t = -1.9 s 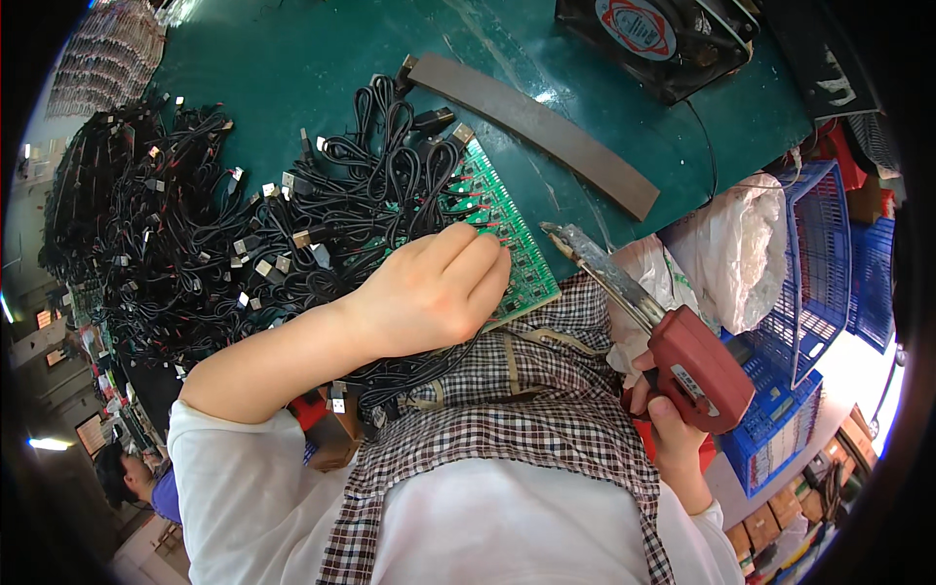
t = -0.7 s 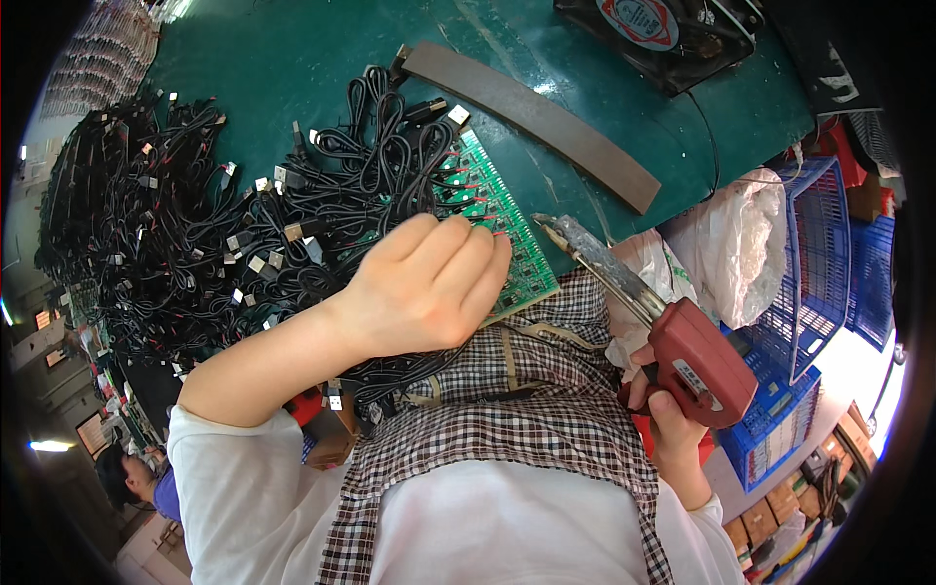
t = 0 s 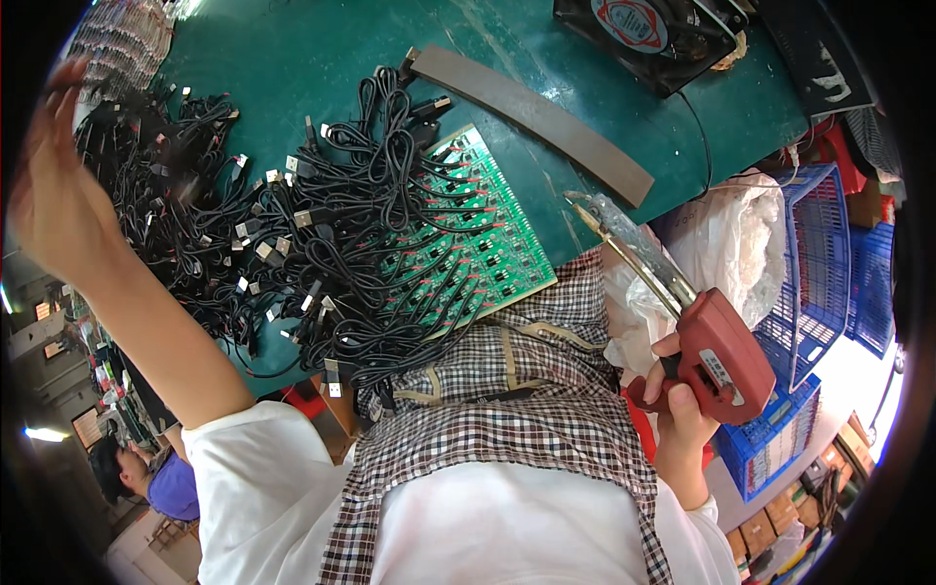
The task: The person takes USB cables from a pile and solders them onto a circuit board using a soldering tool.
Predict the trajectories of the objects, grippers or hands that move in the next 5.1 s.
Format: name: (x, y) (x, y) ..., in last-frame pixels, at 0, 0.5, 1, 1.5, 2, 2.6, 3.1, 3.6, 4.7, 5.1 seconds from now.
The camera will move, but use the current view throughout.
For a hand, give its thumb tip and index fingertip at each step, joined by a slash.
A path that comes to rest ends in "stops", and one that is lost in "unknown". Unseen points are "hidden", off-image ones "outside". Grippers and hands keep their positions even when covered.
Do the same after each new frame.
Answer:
red soldering gun: (706, 333) (705, 330) (689, 334) (672, 342) (667, 344) (664, 347) (678, 342) (671, 350) stops
coiled black USB cable: hidden (351, 227) (355, 262) (357, 268) (358, 269) (357, 272) (352, 269) (355, 271) (361, 282) (362, 284)
right hand: (670, 394)/(700, 316) (672, 391)/(698, 312) (665, 390)/(681, 317) (646, 398)/(652, 330) (630, 405)/(646, 333) (624, 406)/(640, 338) (642, 402)/(659, 330) (642, 404)/(651, 337) stops

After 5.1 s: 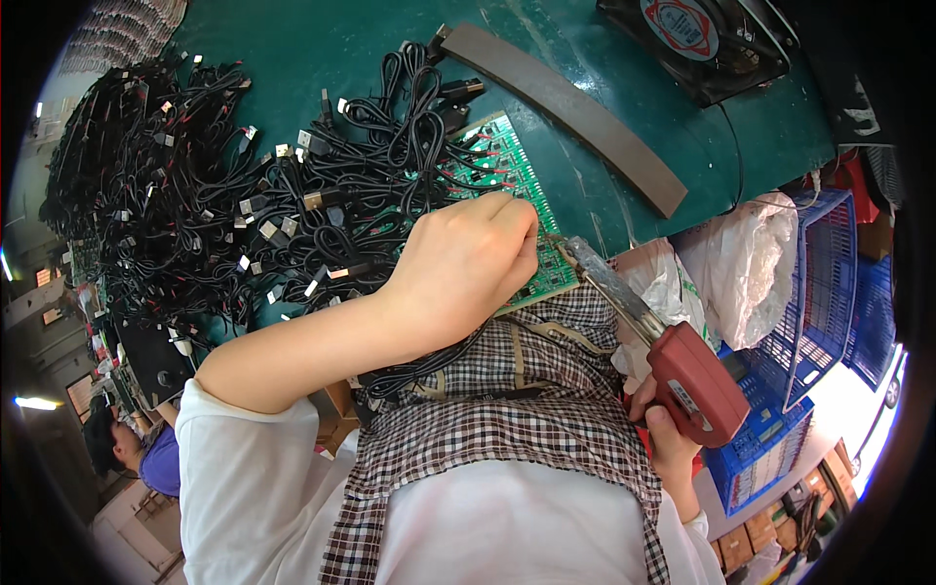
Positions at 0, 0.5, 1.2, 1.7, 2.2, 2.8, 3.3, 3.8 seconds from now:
red soldering gun: (679, 363) (689, 355) (713, 328) (712, 330) (717, 338) (713, 346) (690, 361) (671, 363)
coiled black USB cable: hidden hidden hidden (209, 132) (208, 140) (486, 369) (497, 363) (498, 362)
left hand: (517, 246)/(519, 233) (518, 241)/(514, 233) (521, 256)/(514, 242) (231, 143)/(225, 135) (217, 72)/(224, 65) (502, 257)/(506, 252) (509, 254)/(508, 261) (511, 256)/(510, 260)
right hand: (646, 411)/(658, 353) (655, 407)/(668, 346) (687, 376)/(708, 328) (687, 376)/(704, 330) (688, 380)/(710, 331) (680, 396)/(703, 330) (650, 417)/(670, 347) (630, 415)/(642, 359)

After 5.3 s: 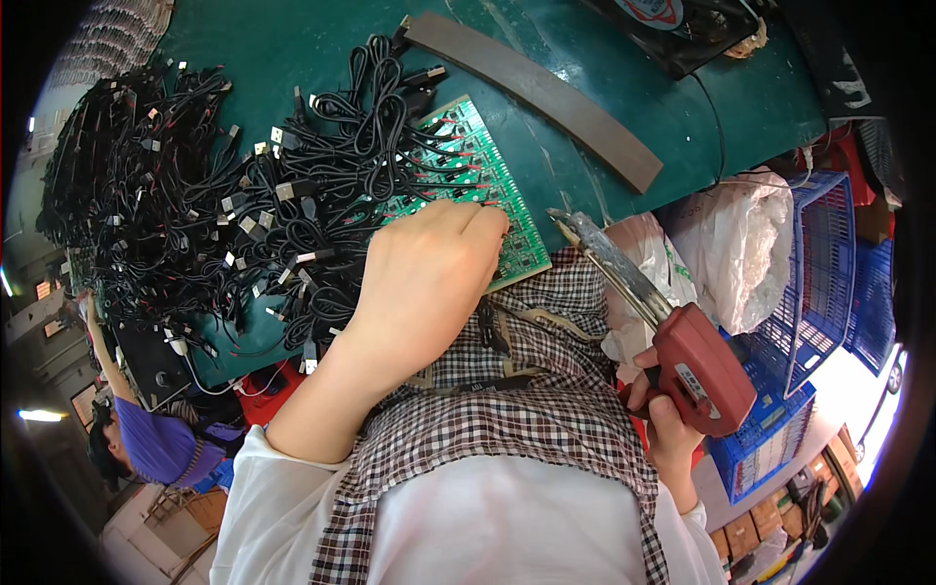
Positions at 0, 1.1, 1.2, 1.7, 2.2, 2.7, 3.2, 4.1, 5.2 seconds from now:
red soldering gun: (686, 348) (662, 355) (661, 355) (696, 357) (847, 195) (850, 240) (847, 263) (847, 331) (671, 358)
coiled black USB cable: (487, 325) (368, 331) (368, 332) (367, 328) hidden hidden hidden hidden hidden
coiled black USB cable: hidden hidden hidden hidden hidden hidden (176, 165) (456, 315) (498, 362)
left hand: (489, 243)/(491, 232) (494, 244)/(495, 234) (493, 244)/(493, 235) (504, 240)/(502, 231) (509, 247)/(507, 239) (324, 159)/(311, 172) (201, 167)/(187, 174) (415, 244)/(416, 238) (492, 249)/(481, 254)
right hand: (644, 408)/(667, 337) (633, 409)/(642, 344) (622, 411)/(639, 343) (655, 414)/(675, 346) (824, 203)/(838, 183) (830, 247)/(839, 233) (828, 266)/(838, 249) (820, 338)/(834, 311) (637, 409)/(653, 338)

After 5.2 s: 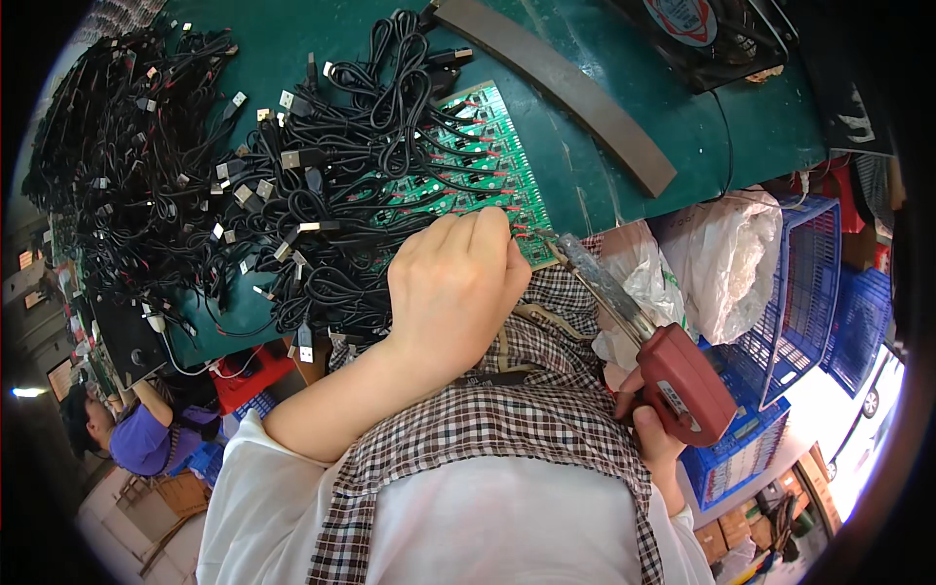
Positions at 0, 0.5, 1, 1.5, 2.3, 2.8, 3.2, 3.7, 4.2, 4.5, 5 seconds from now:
red soldering gun: (670, 364) (665, 363) (678, 366) (689, 361) (662, 370) (686, 369) (712, 341) (715, 345) (709, 359) (698, 380) (665, 380)
coiled black USB cable: (494, 358) (492, 360) (494, 358) (491, 351) (496, 349) (493, 346) (476, 340) (449, 330) (449, 330) hidden hidden
coiled black USB cable: hidden hidden hidden hidden hidden hidden hidden (177, 137) (404, 110) (465, 179) (463, 185)
left hand: (503, 244)/(494, 249) (504, 245)/(494, 250) (503, 246)/(495, 251) (507, 244)/(510, 238) (513, 250)/(514, 243) (511, 246)/(510, 239) (519, 254)/(517, 237) (175, 128)/(166, 129) (415, 212)/(432, 191) (493, 299)/(524, 264) (495, 290)/(526, 261)
right hand: (637, 413)/(651, 344) (620, 413)/(646, 349) (636, 416)/(656, 346) (652, 411)/(667, 343) (617, 423)/(642, 361) (641, 417)/(661, 354) (681, 391)/(691, 344) (683, 385)/(698, 344) (675, 402)/(696, 344) (666, 425)/(677, 363) (625, 431)/(641, 366)

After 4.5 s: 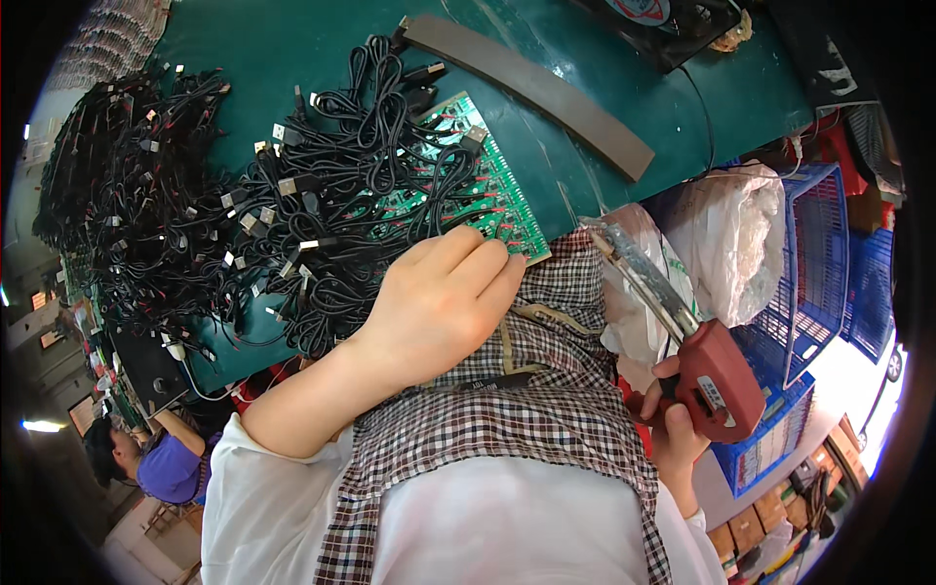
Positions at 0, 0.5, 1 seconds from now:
red soldering gun: (705, 360) (672, 364) (666, 365)
right hand: (675, 409)/(683, 345) (634, 419)/(647, 353) (631, 420)/(641, 358)

